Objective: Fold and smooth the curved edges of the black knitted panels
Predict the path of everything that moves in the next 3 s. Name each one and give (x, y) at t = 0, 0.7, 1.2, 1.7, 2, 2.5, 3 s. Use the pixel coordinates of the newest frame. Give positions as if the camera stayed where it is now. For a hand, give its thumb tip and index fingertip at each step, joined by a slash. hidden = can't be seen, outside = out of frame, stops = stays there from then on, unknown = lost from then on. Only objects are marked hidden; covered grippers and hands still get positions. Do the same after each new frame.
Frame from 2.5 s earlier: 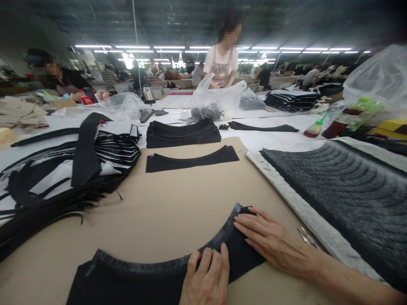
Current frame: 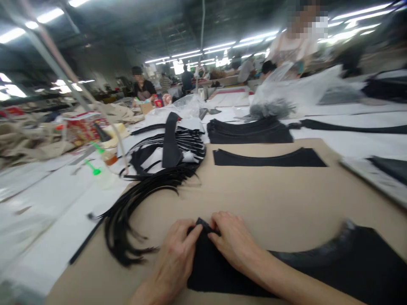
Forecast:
black knitted panel with curved edge: (280, 280) (254, 260) (283, 275) (264, 275) (261, 274) (259, 273) (250, 270)
curved grey fabric strip: (277, 256) (255, 253) (279, 257) (264, 254) (261, 253) (259, 254) (250, 251)
right hand: (209, 234)/(206, 232) (206, 245)/(206, 232) (210, 234)/(204, 229) (208, 232)/(203, 230) (208, 231)/(202, 225) (205, 229)/(202, 233) (204, 232)/(199, 237)

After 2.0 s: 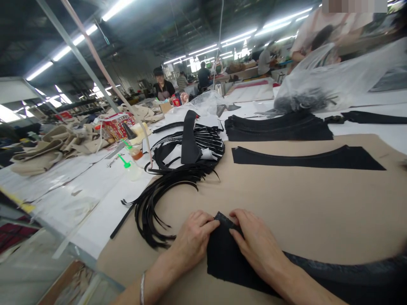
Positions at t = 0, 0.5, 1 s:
black knitted panel with curved edge: (302, 286) (300, 285) (288, 279)
curved grey fabric strip: (302, 263) (299, 264) (287, 259)
left hand: (211, 229)/(223, 226) (210, 232)/(222, 228) (213, 237)/(221, 230)
right hand: (236, 229)/(229, 222) (232, 227)/(229, 230) (232, 229)/(226, 233)

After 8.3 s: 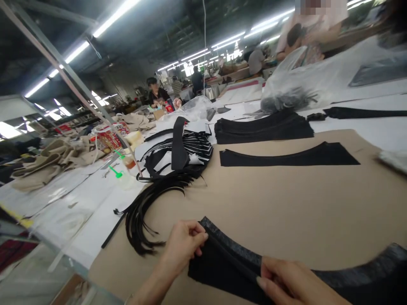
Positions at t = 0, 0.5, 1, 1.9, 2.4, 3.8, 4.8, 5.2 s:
black knitted panel with curved edge: (289, 290) (280, 285) (280, 284) (281, 288) (282, 290) (284, 291) (283, 291) (288, 291)
curved grey fabric strip: (289, 270) (282, 267) (282, 267) (281, 268) (282, 269) (284, 269) (283, 268) (287, 268)
left hand: (209, 235)/(206, 239) (202, 225)/(204, 228) (202, 224)/(204, 229) (203, 226)/(205, 230) (204, 226)/(203, 229) (203, 225)/(203, 229) (202, 225)/(205, 229) (203, 224)/(207, 229)

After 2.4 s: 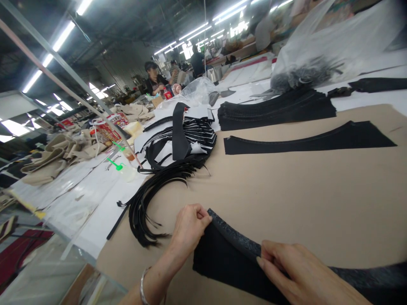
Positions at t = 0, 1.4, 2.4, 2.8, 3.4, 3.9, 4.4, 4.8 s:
left hand: (209, 217)/(208, 221) (208, 216)/(208, 220) (206, 217)/(210, 221) (207, 216)/(212, 221) (207, 217)/(214, 223) (209, 216)/(217, 223) (207, 215)/(217, 221) (224, 238)/(237, 240)
right hand: (260, 254)/(273, 280) (266, 253)/(272, 274) (267, 248)/(272, 270) (268, 249)/(271, 267) (269, 252)/(274, 271) (267, 251)/(270, 267) (273, 258)/(270, 266) (268, 257)/(267, 262)

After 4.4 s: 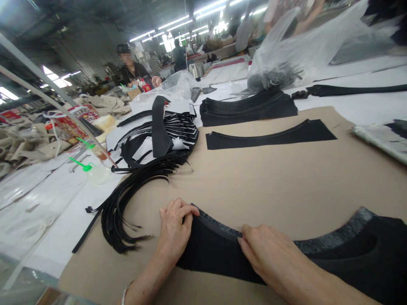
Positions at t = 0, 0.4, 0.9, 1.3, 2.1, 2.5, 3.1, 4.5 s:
left hand: (190, 210)/(199, 215) (206, 230)/(217, 231) (209, 259)/(236, 245) (211, 257)/(235, 246) (220, 263)/(233, 241) (224, 264)/(236, 242) (219, 252)/(244, 247) (261, 271)/(278, 256)
right hand: (249, 241)/(247, 249) (246, 241)/(245, 245) (245, 236)/(251, 249) (246, 236)/(252, 249) (250, 239)/(258, 243) (273, 244)/(282, 259) (274, 244)/(286, 263) (309, 253)/(315, 256)

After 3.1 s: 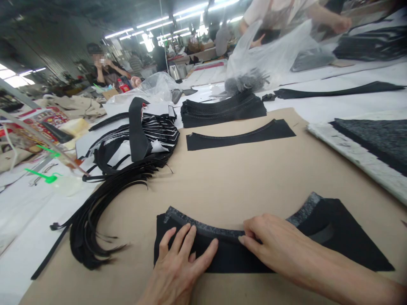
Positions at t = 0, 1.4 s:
left hand: (197, 249)/(218, 241) (232, 261)/(247, 244)
right hand: (244, 234)/(254, 249) (271, 237)/(276, 239)

